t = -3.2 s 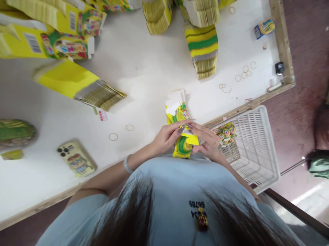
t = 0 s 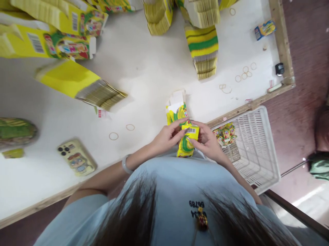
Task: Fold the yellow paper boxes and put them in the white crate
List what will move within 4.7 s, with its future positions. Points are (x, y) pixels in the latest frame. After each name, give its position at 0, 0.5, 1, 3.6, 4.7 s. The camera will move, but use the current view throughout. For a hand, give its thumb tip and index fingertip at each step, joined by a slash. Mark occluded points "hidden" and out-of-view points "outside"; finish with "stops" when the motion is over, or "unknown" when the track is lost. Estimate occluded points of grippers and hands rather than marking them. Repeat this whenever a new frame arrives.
yellow paper box: (177, 111) (177, 111) (177, 111) (191, 141) hidden
left hand: (187, 131)/(191, 123) (189, 133)/(192, 125) (184, 124)/(189, 111) unknown
right hand: (190, 140)/(190, 124) (190, 140)/(188, 127) (203, 132)/(195, 124) (197, 138)/(194, 129) (238, 126)/(246, 120)

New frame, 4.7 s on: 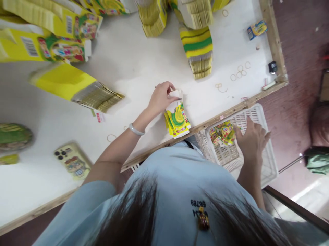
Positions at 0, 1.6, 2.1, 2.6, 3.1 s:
yellow paper box: (178, 115) (191, 125) (190, 133) (190, 141) (189, 141)
left hand: (182, 98)/(174, 89) (188, 127)/(192, 125) unknown
right hand: (236, 124)/(243, 118) (202, 117)/(203, 111) unknown

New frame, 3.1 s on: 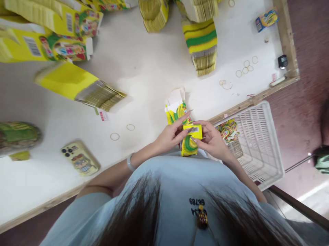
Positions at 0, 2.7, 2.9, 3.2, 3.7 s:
yellow paper box: (176, 111) (190, 142) stops
left hand: (190, 130)/(193, 115) (187, 135)/(191, 128) (186, 132)/(193, 122) (188, 130)/(193, 128) (185, 131)/(191, 125)
right hand: (191, 140)/(191, 126) (197, 128)/(195, 129) (198, 130)/(194, 123) (195, 143)/(190, 126) (197, 140)/(191, 125)

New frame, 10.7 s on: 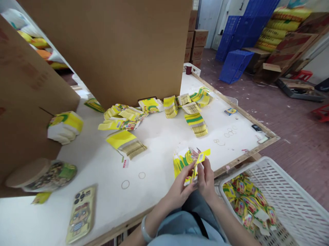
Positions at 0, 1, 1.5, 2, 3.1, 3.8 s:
yellow paper box: (195, 167) (188, 203) (189, 207) (189, 211) (188, 173) hidden
left hand: (196, 184)/(196, 163) (181, 193)/(180, 174) (184, 203)/(191, 200) (180, 201)/(190, 191) (183, 154)/(187, 150) (178, 141)/(180, 142)
right hand: (198, 165)/(193, 158) (194, 185)/(199, 179) unknown

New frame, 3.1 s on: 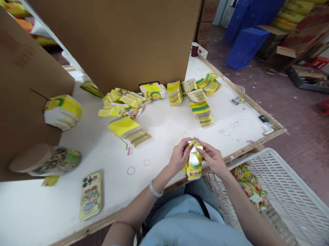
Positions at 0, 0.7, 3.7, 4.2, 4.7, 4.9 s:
yellow paper box: hidden hidden (190, 151) (193, 160) (191, 155) (190, 159)
left hand: (190, 143)/(193, 139) (184, 129)/(185, 131) (186, 147)/(185, 135) (188, 148)/(190, 145) (186, 146)/(180, 132) (185, 145)/(190, 137)
right hand: (202, 149)/(197, 141) (211, 154)/(212, 142) unknown

